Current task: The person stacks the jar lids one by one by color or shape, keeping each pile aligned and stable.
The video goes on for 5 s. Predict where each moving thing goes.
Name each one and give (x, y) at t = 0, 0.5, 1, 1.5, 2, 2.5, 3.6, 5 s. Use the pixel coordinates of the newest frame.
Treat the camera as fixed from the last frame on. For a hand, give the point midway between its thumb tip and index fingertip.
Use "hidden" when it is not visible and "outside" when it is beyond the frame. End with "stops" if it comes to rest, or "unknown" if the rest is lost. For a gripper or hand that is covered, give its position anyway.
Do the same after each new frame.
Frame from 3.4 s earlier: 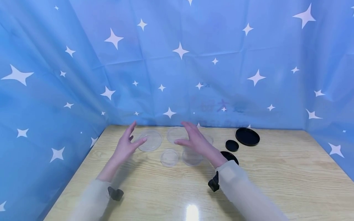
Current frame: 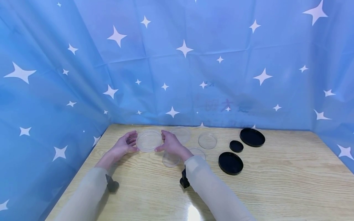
large clear round lid: (149, 141) (149, 141) (149, 142) (149, 142) (149, 141) (149, 141) (149, 140) (165, 149)
left hand: (141, 141) (142, 142) (142, 142) (142, 142) (142, 142) (142, 141) (142, 141) (156, 153)
right hand: (162, 140) (162, 141) (161, 143) (164, 148) (163, 141) (162, 141) (161, 139) (181, 150)

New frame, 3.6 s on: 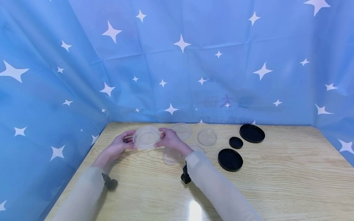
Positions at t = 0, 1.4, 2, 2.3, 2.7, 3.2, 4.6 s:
large clear round lid: (147, 138) (164, 147) (178, 167) (183, 179) (188, 191) (188, 191) (186, 187)
left hand: (140, 139) (155, 151) (168, 171) (172, 180) (177, 190) (179, 191) (175, 186)
right hand: (160, 137) (180, 148) (197, 171) (202, 182) (207, 192) (208, 194) (206, 184)

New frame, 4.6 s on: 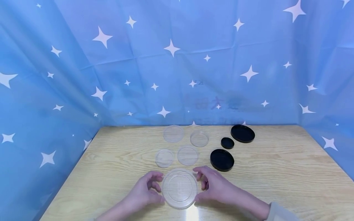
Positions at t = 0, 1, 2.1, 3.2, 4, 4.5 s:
left hand: (168, 187) (165, 136) (165, 130) (166, 132) stops
right hand: (198, 184) (185, 133) (182, 128) (182, 130) (184, 132) (185, 133)

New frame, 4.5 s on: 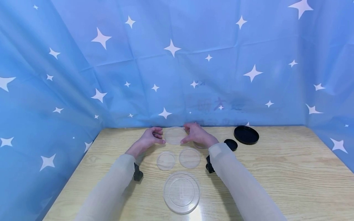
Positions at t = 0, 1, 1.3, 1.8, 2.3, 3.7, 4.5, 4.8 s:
medium clear round lid: (175, 136) (174, 136) (174, 136) (174, 135) (173, 134) (173, 145) (177, 166) (178, 172)
left hand: (168, 136) (169, 137) (169, 137) (169, 135) (169, 135) (168, 147) (170, 167) (170, 173)
right hand: (186, 135) (185, 137) (185, 136) (185, 134) (185, 133) (188, 145) (192, 166) (194, 172)

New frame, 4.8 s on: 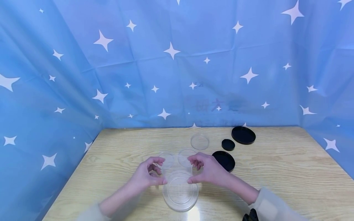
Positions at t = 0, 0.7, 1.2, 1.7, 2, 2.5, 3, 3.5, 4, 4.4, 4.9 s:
medium clear round lid: (177, 170) (179, 182) (179, 187) stops
left hand: (170, 171) (170, 182) (172, 187) (173, 188) (173, 189) (172, 189) (173, 188) (174, 186) (183, 163) (184, 155) (185, 151)
right hand: (192, 171) (193, 181) (194, 186) (194, 188) (194, 189) (194, 189) (194, 188) (196, 181) (199, 161) (203, 155) (200, 155)

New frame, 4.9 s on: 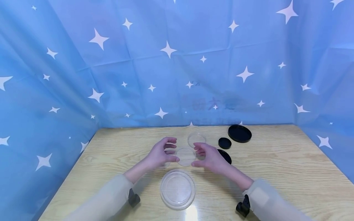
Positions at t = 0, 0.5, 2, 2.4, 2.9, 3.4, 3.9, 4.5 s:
smaller clear round lid: (186, 156) (186, 156) (184, 156) (184, 156) (184, 155) (183, 155) (182, 153) (181, 151)

